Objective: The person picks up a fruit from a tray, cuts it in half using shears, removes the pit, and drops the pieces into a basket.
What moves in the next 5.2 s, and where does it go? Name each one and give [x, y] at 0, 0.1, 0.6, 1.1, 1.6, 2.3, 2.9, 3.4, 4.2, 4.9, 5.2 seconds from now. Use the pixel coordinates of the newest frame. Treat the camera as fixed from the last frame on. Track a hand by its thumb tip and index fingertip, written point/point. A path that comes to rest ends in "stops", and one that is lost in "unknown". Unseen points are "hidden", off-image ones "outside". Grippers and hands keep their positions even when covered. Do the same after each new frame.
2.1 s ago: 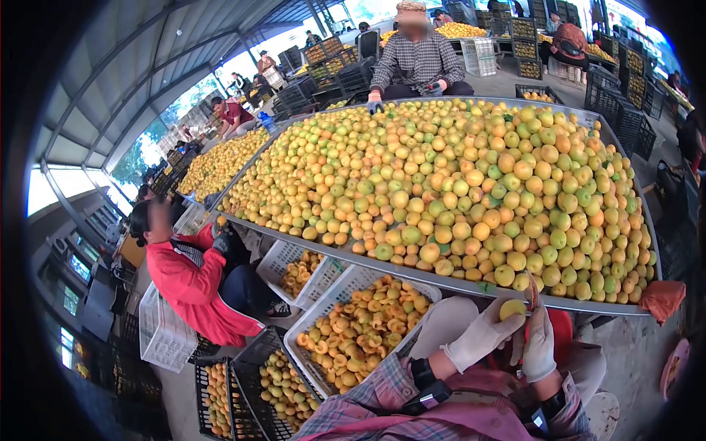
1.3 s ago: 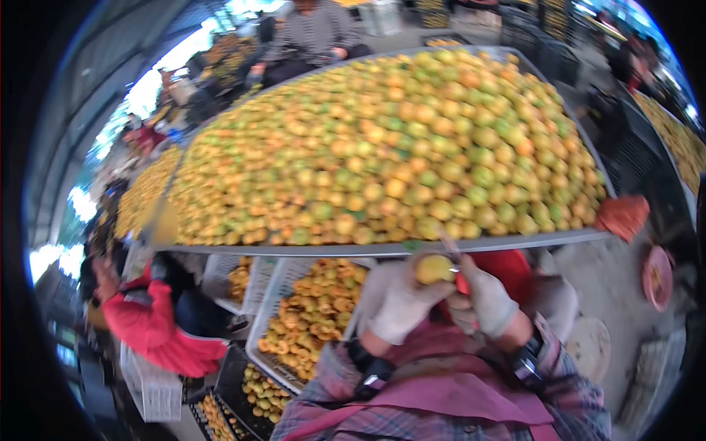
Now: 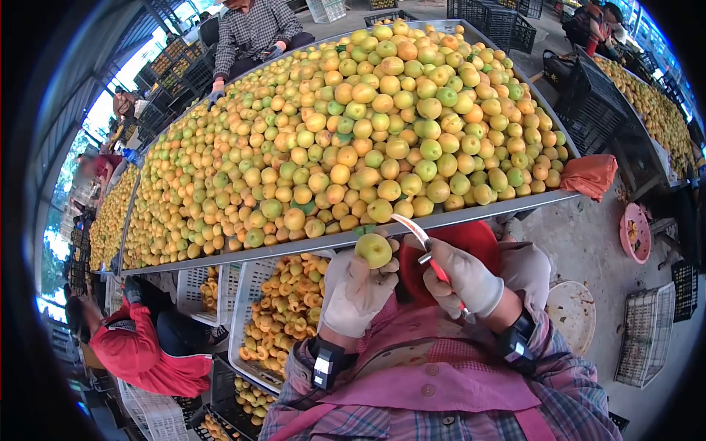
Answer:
red-handled curved pitting knife: [430, 259] [424, 250] [407, 253] [411, 254] [419, 260] [425, 266] [430, 270] [433, 269] [431, 276] [430, 284] [431, 286]
yellow-green apricot: [373, 251] [373, 250] [382, 247] [385, 250] [397, 251] [394, 252] [401, 256] [403, 254] [401, 265] [409, 273] [410, 285]
left hand: [351, 258]/[381, 236] [358, 260]/[380, 236] [375, 257]/[388, 231] [387, 261]/[389, 232] [399, 262]/[404, 239] [411, 267]/[396, 241] [422, 270]/[401, 237] [418, 265]/[399, 235] [427, 286]/[405, 251] [434, 294]/[407, 254] [436, 295]/[411, 261]
right hand: [439, 242]/[410, 246] [433, 253]/[412, 242] [415, 272]/[416, 228] [417, 273]/[418, 230] [417, 274]/[423, 226] [413, 277]/[417, 229] [418, 278]/[422, 230] [419, 273]/[417, 227] [418, 287]/[416, 235] [411, 302]/[399, 243] [414, 310]/[396, 263]

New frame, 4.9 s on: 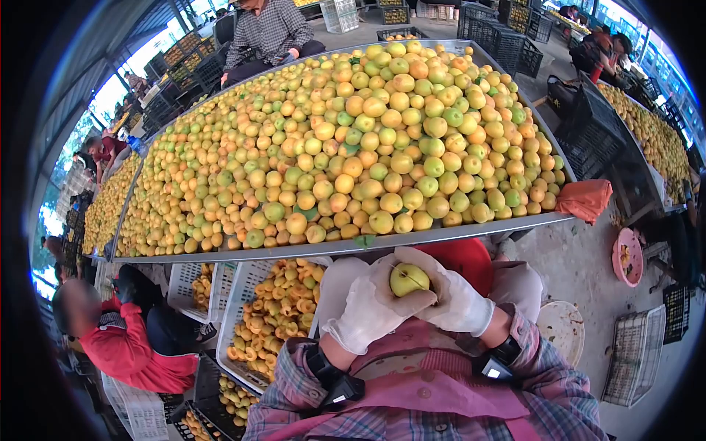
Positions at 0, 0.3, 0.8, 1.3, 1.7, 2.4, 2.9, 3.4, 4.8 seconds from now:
red-handled curved pitting knife: [428, 292] [429, 294] [431, 297] [434, 300] [430, 299] [429, 296] [423, 295] [424, 303] [415, 310]
yellow-green apricot: [409, 281] [409, 292] [409, 314] [414, 288] [410, 283] [409, 276] [403, 274] [402, 284] [396, 298]
left hand: [432, 301]/[408, 262] [434, 303]/[412, 270] [436, 332]/[422, 298] [432, 311]/[410, 267] [420, 301]/[410, 266] [411, 293]/[405, 263] [412, 285]/[401, 260] [418, 294]/[404, 273] [405, 306]/[401, 289]
right hand: [409, 309]/[402, 252] [411, 317]/[398, 270] [413, 337]/[394, 295] [409, 313]/[411, 250] [410, 305]/[411, 248] [407, 304]/[408, 254] [402, 305]/[409, 246] [406, 312]/[399, 262] [404, 328]/[387, 280]

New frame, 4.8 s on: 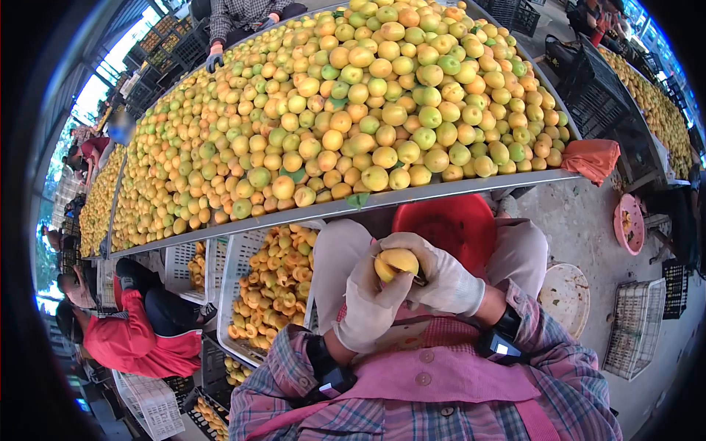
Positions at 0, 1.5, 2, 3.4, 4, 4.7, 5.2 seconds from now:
red-handled curved pitting knife: [418, 278] [444, 241] [403, 291] [514, 207] [517, 234] [515, 231] [421, 246]
yellow-green apricot: [396, 265] [431, 234] [349, 250] [396, 265] [409, 268] [417, 268] [398, 256]
left hand: [406, 273]/[401, 253] [414, 254]/[411, 238] [349, 250]/[354, 246] [406, 273]/[412, 241] [429, 288]/[431, 266] [436, 294]/[436, 263] [413, 274]/[414, 250]
right hand: [406, 298]/[384, 244] [422, 253]/[426, 220] [379, 278]/[373, 233] [487, 194]/[475, 226] [480, 212]/[468, 241] [449, 232]/[453, 247] [407, 253]/[402, 235]

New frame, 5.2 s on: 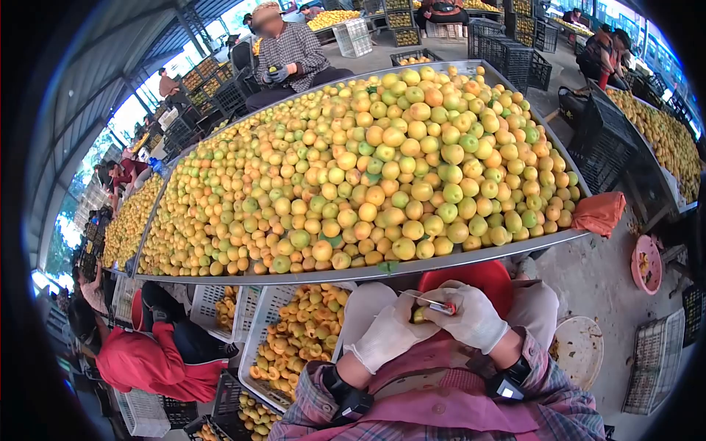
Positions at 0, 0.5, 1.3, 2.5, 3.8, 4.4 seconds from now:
red-handled curved pitting knife: [439, 306] [466, 291] [511, 305] [503, 292] [518, 285] [456, 296]
yellow-green apricot: [420, 314] [419, 298] [431, 318] [437, 326] [434, 326] [440, 290]
left hand: [432, 329]/[434, 310] [423, 299]/[427, 282] [453, 331]/[449, 316] [451, 328]/[453, 314] [430, 301]/[449, 316] [437, 286]/[439, 285]
right hand: [427, 312]/[424, 298] [445, 286]/[440, 287] [483, 294]/[479, 315] [485, 282]/[474, 309] [484, 275]/[474, 272] [439, 299]/[442, 285]

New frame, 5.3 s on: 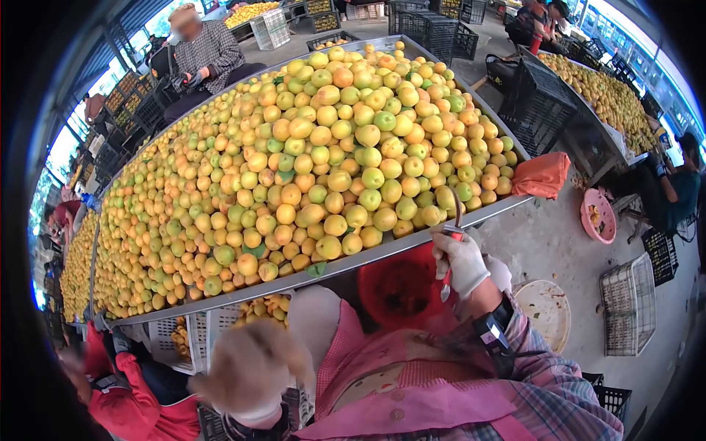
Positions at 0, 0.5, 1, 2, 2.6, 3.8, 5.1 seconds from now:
red-handled curved pitting knife: [455, 235] [459, 153] [420, 124] [446, 155] [489, 262] [480, 291] [502, 305]
orange apricot: hidden hidden hidden [427, 139] [480, 237] [476, 271] [501, 283]
left hand: [197, 367]/[260, 377] [112, 380]/outside [108, 308]/[198, 397] [177, 391]/[197, 418] [202, 401]/outside [318, 329]/[339, 318] [314, 329]/[339, 317]
right hand: [436, 235]/[433, 234] [442, 157]/[443, 150] [407, 133]/[415, 121] [445, 138]/[431, 143] [499, 227]/[461, 236] [514, 238]/[487, 245] [521, 277]/[492, 271]

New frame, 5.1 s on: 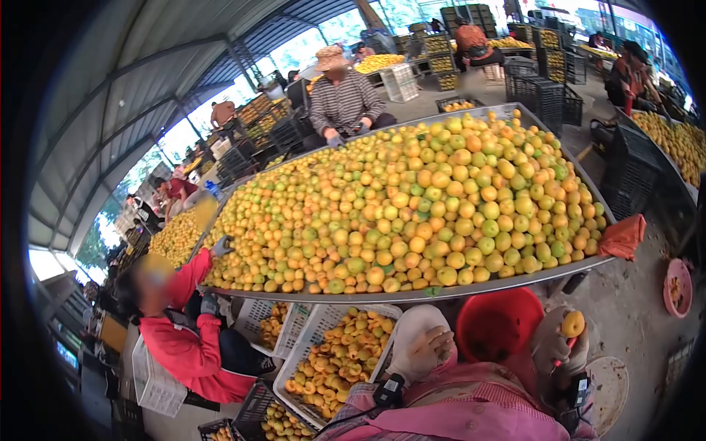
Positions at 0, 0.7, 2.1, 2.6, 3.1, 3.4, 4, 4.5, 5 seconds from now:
red-handled curved pitting knife: [569, 344] hidden hidden [593, 349] [556, 313] [524, 285] [486, 298] [476, 302] [486, 297]
orange apricot: [572, 324] [582, 326] [607, 365] [582, 374] [544, 329] [500, 276] [458, 304] [448, 307] [459, 304]
left hand: [417, 333]/[440, 329] [442, 356]/[451, 343] [564, 236]/[602, 234] unknown
right hand: [589, 320]/[567, 313] [587, 332]/[576, 325] [613, 357]/[600, 344] [582, 332]/[550, 330] [572, 317]/[533, 311] [516, 280]/[500, 289] [476, 302]/[460, 308] [467, 299]/[452, 310] [477, 298]/[462, 299]

